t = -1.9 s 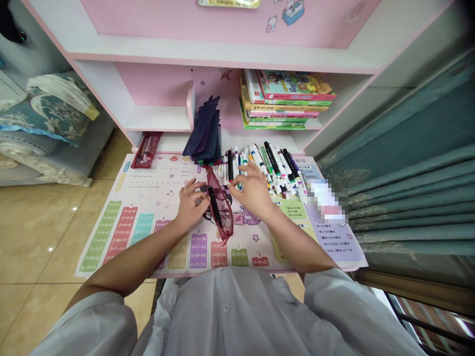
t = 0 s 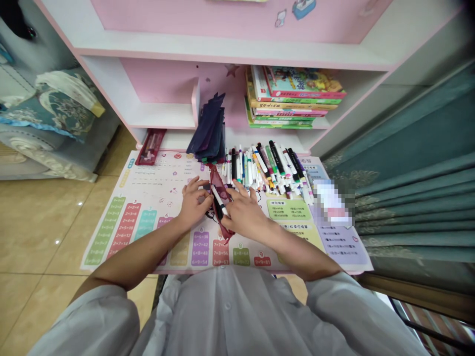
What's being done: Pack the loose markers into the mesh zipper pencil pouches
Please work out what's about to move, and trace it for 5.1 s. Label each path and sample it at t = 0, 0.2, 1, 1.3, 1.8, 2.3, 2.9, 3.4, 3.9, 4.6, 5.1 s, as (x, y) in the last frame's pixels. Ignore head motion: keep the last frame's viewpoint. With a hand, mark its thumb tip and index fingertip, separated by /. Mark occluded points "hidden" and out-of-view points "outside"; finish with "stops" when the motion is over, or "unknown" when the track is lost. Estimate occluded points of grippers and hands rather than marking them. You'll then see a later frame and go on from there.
black marker with green print: (276, 158) (276, 158) (276, 158) (276, 158) (276, 158) (277, 157) (236, 189) (219, 201) (217, 199) (217, 205) (217, 205)
right hand: (225, 216)/(225, 215) (222, 214)/(223, 208) (233, 189)/(238, 193) (280, 162)/(283, 163) (279, 166)/(291, 162) (276, 168)/(281, 168) (246, 204)/(255, 209) (220, 215)/(221, 206) (219, 211)/(224, 209) (261, 167)/(267, 166) (254, 178)/(257, 188)

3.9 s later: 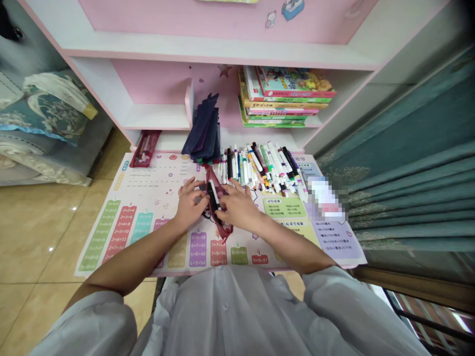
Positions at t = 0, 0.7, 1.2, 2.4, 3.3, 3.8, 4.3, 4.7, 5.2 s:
white marker with blue band: hidden hidden (248, 169) (216, 192) (218, 198) (218, 198) hidden hidden hidden
thick white marker: hidden hidden hidden hidden hidden (241, 170) (217, 194) (216, 194) (218, 199)
right hand: (216, 211)/(220, 209) (256, 166)/(262, 165) (249, 178)/(252, 187) (221, 202)/(221, 202) (276, 164)/(279, 164) (249, 185)/(255, 191) (220, 206)/(221, 205) (214, 208)/(218, 202) (264, 164)/(265, 165)

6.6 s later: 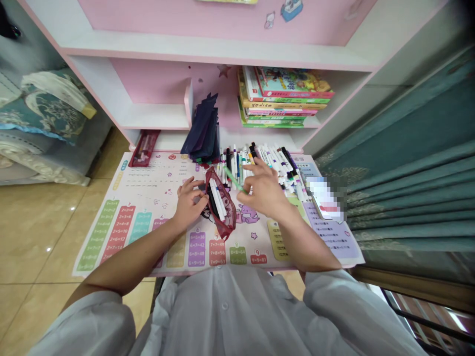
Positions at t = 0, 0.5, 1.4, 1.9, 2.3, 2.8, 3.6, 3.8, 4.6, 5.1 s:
green marker: (232, 179) (220, 195) stops
pale pink marker: hidden hidden hidden hidden (248, 172) (217, 193) (216, 194) (220, 198) stops
right hand: (243, 193)/(248, 200) (225, 206)/(224, 202) (262, 164)/(261, 165) (265, 168)/(268, 166) (253, 181)/(257, 186) (223, 208)/(224, 210) (215, 208)/(218, 208) (220, 195)/(225, 199) (258, 168)/(263, 166) (257, 170)/(261, 170)

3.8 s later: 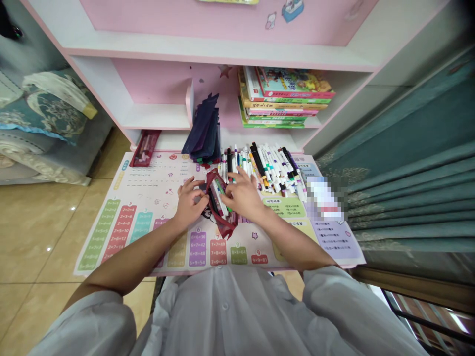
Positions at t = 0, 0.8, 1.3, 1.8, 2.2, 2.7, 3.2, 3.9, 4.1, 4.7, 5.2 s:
red mesh zipper pouch: (221, 204) (222, 204) (222, 203) (222, 203) (222, 203) (220, 204) (221, 205) (205, 209) (201, 209) (212, 206) (225, 203)
black marker with white print: (258, 160) (258, 160) (257, 160) (257, 160) (235, 187) (220, 196) (218, 199) (210, 195) (211, 195) (214, 193) hidden
left hand: (206, 196)/(205, 202) (206, 195)/(205, 203) (206, 195)/(205, 202) (206, 195)/(205, 202) (206, 196)/(205, 202) (204, 196)/(203, 203) (204, 196)/(203, 203) (204, 197)/(204, 202) (202, 194)/(203, 200) (206, 196)/(205, 202) (200, 199)/(202, 177)
right hand: (221, 195)/(226, 199) (259, 168)/(264, 166) (258, 170)/(262, 170) (261, 170)/(262, 171) (244, 197)/(248, 202) (223, 208)/(226, 203) (221, 191)/(227, 192) (208, 211)/(212, 205) (203, 216)/(206, 204) (214, 207)/(213, 191) (230, 201)/(216, 194)

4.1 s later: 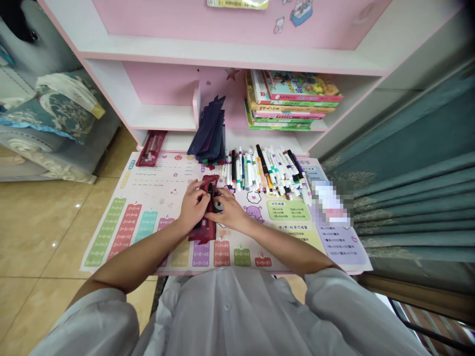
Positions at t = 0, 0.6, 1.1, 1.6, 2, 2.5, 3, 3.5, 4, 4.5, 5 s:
red mesh zipper pouch: (206, 210) (217, 207) (230, 204) (227, 209) (228, 208) (235, 206) (239, 210) (238, 209) (239, 210) (236, 212) (233, 212)
left hand: (207, 194)/(208, 200) (211, 197)/(210, 203) (205, 200)/(207, 178) (202, 201)/(202, 203) (201, 207)/(202, 208) (211, 210)/(208, 212) stops
right hand: (207, 217)/(211, 204) (218, 208)/(218, 192) (235, 203)/(220, 195) (235, 209)/(219, 204) (235, 213)/(220, 204) (235, 213)/(224, 209) (205, 219)/(210, 207) (206, 211)/(211, 214) (211, 210)/(211, 212) (207, 212)/(216, 217) (210, 210)/(211, 214)

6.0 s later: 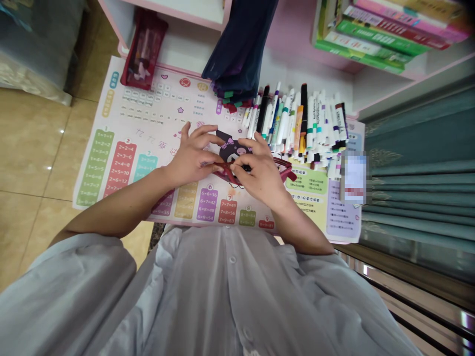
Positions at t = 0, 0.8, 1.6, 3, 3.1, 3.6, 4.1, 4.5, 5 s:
right hand: (235, 165)/(235, 174) (238, 167)/(239, 175) (241, 168)/(241, 176) (251, 168)/(252, 178) (252, 168)/(254, 178) (258, 169)/(259, 179) (262, 170)/(264, 179) (264, 170)/(265, 179) (269, 170)/(270, 179)

